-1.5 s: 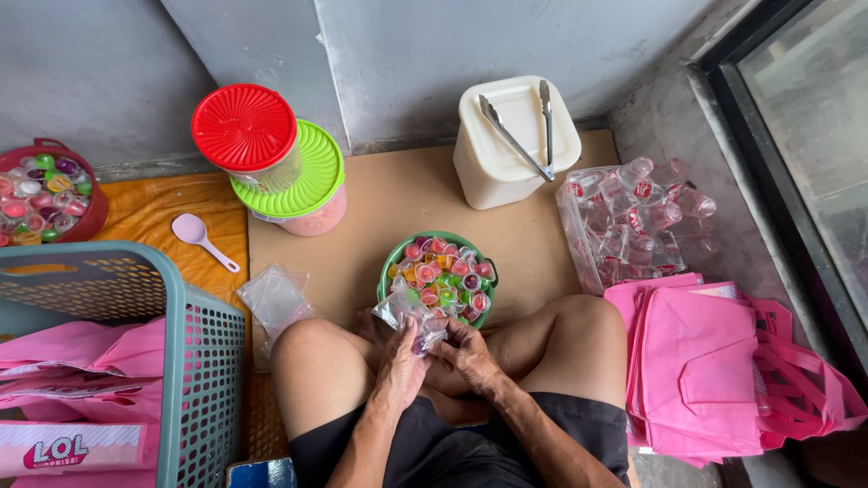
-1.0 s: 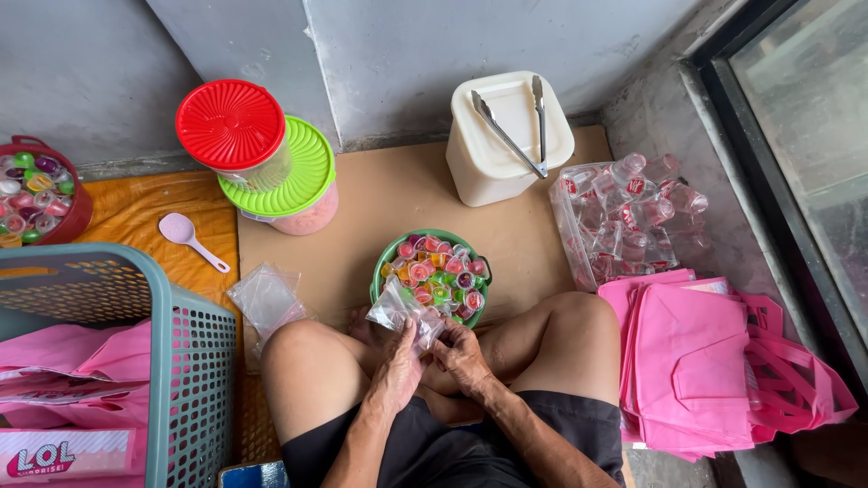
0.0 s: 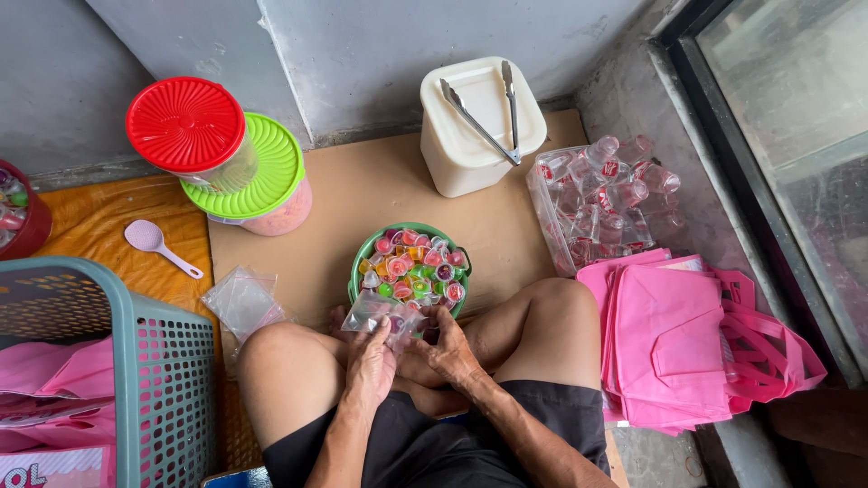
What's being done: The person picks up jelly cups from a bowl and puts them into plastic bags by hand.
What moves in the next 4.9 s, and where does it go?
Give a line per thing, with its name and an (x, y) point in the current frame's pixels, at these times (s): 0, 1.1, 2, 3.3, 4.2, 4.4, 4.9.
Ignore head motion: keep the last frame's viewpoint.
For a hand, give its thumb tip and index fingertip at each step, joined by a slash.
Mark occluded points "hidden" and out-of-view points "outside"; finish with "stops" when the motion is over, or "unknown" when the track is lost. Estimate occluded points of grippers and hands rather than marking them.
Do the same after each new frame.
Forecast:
small clear plastic bag: (385, 319) (393, 316) (398, 317) (402, 326) (385, 322) (384, 322) (376, 323)
purple jelly cup: (397, 324) (400, 311) (392, 308) (379, 314) (367, 313) (365, 314) (353, 319)
purple jelly cup: (443, 272) (443, 272) (443, 272) (443, 272) (442, 270) (443, 278) (451, 297)
left hand: (387, 318)/(390, 302) (404, 322)/(412, 307) (399, 322)/(388, 299) (390, 313)/(384, 317) (383, 319)/(338, 305) (381, 317)/(336, 306) (378, 319)/(355, 311)
right hand: (407, 339)/(419, 315) (415, 326)/(431, 326) (432, 333)/(417, 334) (426, 315)/(428, 312) (440, 277)/(440, 257) (445, 282)/(440, 266) (443, 303)/(446, 287)

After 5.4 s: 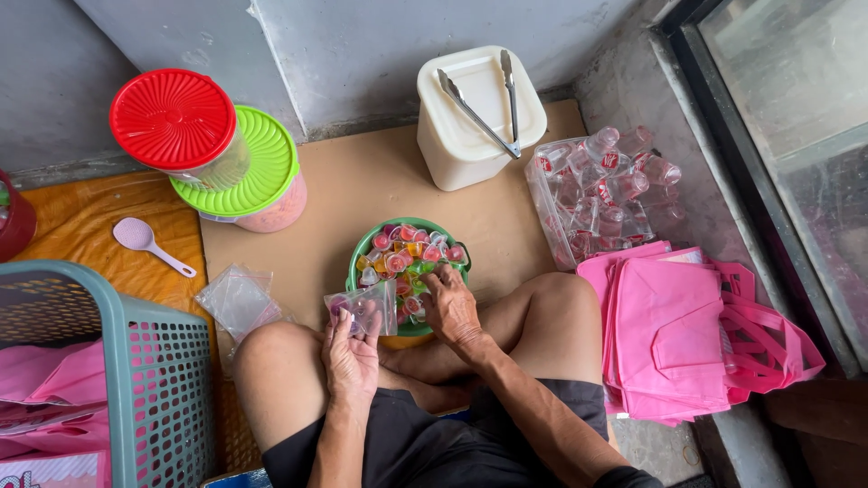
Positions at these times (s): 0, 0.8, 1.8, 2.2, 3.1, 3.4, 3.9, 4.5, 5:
small clear plastic bag: (362, 309) (390, 317) (370, 309) (376, 310) (387, 317) (397, 319) (399, 321) (410, 324) (427, 363)
purple jelly cup: (340, 309) (363, 308) (349, 305) (354, 305) (365, 308) (372, 311) (371, 316) (379, 320) (416, 383)
green jelly cup: (425, 285) (409, 319) (378, 304) (384, 306) (391, 313) (392, 313) (391, 319) (401, 321) (420, 367)
green jelly cup: hidden hidden hidden (423, 297) (405, 326) (407, 327) (409, 330) (415, 334) (435, 359)
left hand: (346, 313)/(343, 307) (393, 319)/(369, 302) (382, 316)/(354, 301) (392, 310)/(359, 295) (397, 324)/(363, 299) (397, 323)/(379, 309) (406, 332)/(379, 312) (395, 329)/(393, 314) (423, 342)/(421, 354)
right hand: (425, 294)/(424, 278) (420, 322)/(424, 323) (419, 267)/(420, 269) (419, 310)/(427, 311) (412, 334)/(419, 328) (426, 327)/(419, 326) (436, 323)/(429, 324) (439, 314)/(445, 318) (441, 341)/(450, 320)

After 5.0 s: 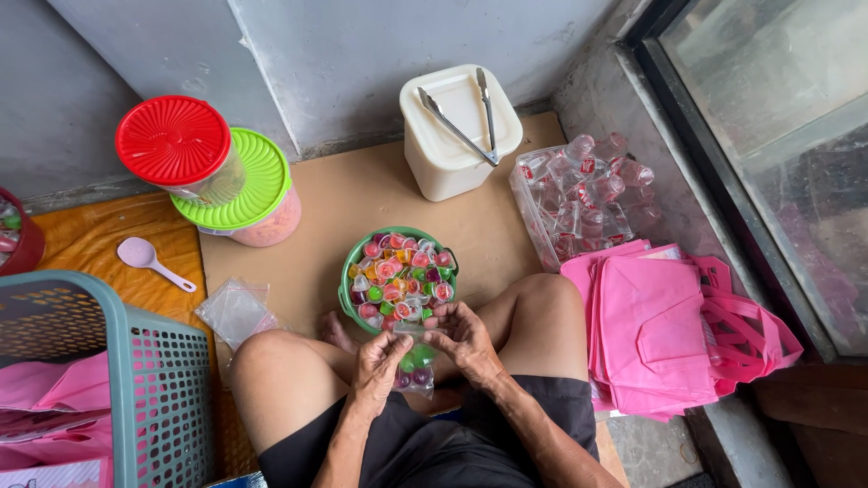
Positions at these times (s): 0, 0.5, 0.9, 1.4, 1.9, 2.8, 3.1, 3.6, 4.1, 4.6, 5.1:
small clear plastic bag: (414, 359) (412, 351) (411, 350) (416, 352) (413, 353) (418, 349) (424, 358) (424, 355) (424, 367) (426, 370) (481, 283)
green jelly cup: (407, 363) (408, 359) (407, 359) (409, 362) (409, 363) (411, 355) (416, 364) (414, 361) (415, 374) (418, 374) (479, 275)
green jelly cup: (422, 355) (421, 351) (419, 353) (422, 354) (419, 357) (425, 356) (427, 364) (427, 360) (427, 375) (432, 377) (479, 286)
left hand: (410, 340)/(408, 351) (410, 336)/(412, 336) (409, 335)/(413, 330) (412, 337)/(416, 338) (412, 338)/(415, 341) (400, 340)/(400, 342) (413, 350)/(409, 356) (407, 344)/(408, 349) (418, 349)/(414, 358) (421, 347)/(418, 357) (333, 322)/(343, 325)
right hand: (426, 336)/(434, 317) (431, 326)/(439, 318) (426, 330)/(435, 322) (422, 333)/(434, 321) (423, 335)/(436, 323) (435, 331)/(451, 326) (437, 356)/(434, 342) (443, 344)/(448, 350) (438, 363)/(437, 346) (426, 357)/(446, 366) (499, 271)/(505, 286)

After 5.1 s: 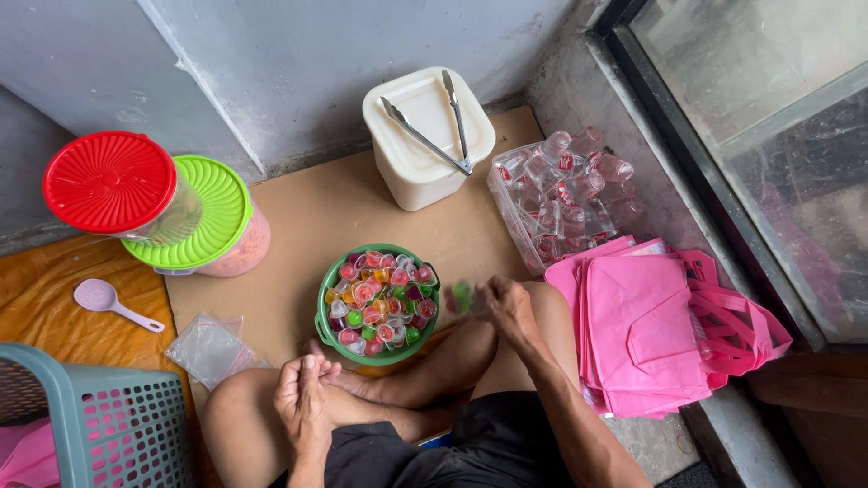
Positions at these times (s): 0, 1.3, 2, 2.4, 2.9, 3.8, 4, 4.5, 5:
small clear plastic bag: (464, 298) (479, 231) stops
bunch of clear plastic bags: hidden hidden (234, 404) (220, 422) (155, 428) (310, 420) (258, 427) (271, 422) (199, 340)
green jelly cup: (461, 290) (475, 237) stops
green jelly cup: (462, 301) (481, 227) stops
left hand: (308, 360)/(320, 360) (234, 406)/(208, 408) (252, 418)/(232, 428) (217, 456)/(212, 437) (163, 443)/(148, 444) (255, 440)/(285, 423) (216, 447)/(251, 423) (276, 428)/(273, 411) (183, 350)/(176, 342)
right hand: (481, 285)/(489, 301) (443, 344)/(443, 330) (432, 335)/(438, 321) (431, 336)/(435, 324) (415, 340)/(418, 330) (343, 381)/(338, 382) (379, 338)/(376, 337) (299, 400)/(306, 379) (429, 369)/(432, 356)

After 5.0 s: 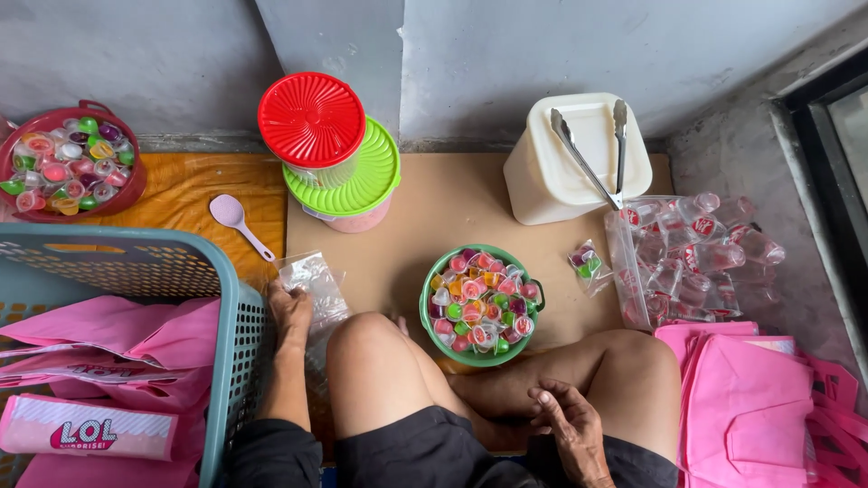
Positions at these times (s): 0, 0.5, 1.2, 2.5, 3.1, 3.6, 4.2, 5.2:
stack of clear zip bags: (320, 301) (317, 279) (320, 286) (310, 260) stops
small clear plastic bag: hidden hidden hidden (306, 351) (303, 359) (346, 360) (490, 393) (477, 399)
left hand: (292, 291)/(286, 281) (324, 289)/(275, 273) (312, 287)/(300, 274) (337, 361)/(271, 352) (288, 388)/(289, 382) (356, 376)/(347, 369) (491, 394)/(487, 395) (481, 378)/(482, 366)
right hand: (541, 395)/(539, 382) (518, 382)/(518, 371) (506, 384)/(507, 374) (489, 401)/(492, 383) (491, 407)/(493, 393) (499, 398)/(492, 383) (524, 406)/(530, 395) (495, 410)/(499, 391)

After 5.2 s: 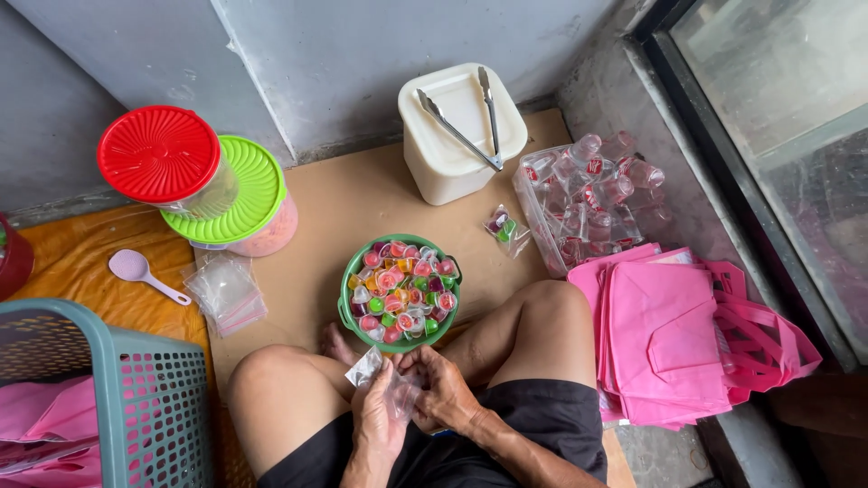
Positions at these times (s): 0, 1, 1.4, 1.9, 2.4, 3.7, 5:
small clear plastic bag: (387, 384) (356, 352) (361, 353) (355, 351) (356, 347) (376, 353) (357, 355)
red jelly cup: hidden (410, 325) (390, 361) (371, 344) (372, 340) (361, 348) (338, 354)
red jelly cup: hidden hidden hidden (391, 304) (388, 337) (386, 358) (361, 348)
left hand: (389, 362)/(392, 351) (367, 340)/(360, 325) (367, 335)/(360, 331) (353, 338)/(360, 329) (360, 334)/(342, 320) (373, 342)/(370, 323) (369, 349)/(340, 330)
right hand: (401, 389)/(403, 370) (415, 322)/(414, 322) (399, 356)/(406, 367) (398, 307)/(396, 296) (402, 343)/(398, 344) (401, 369)/(383, 343) (412, 302)/(401, 296)

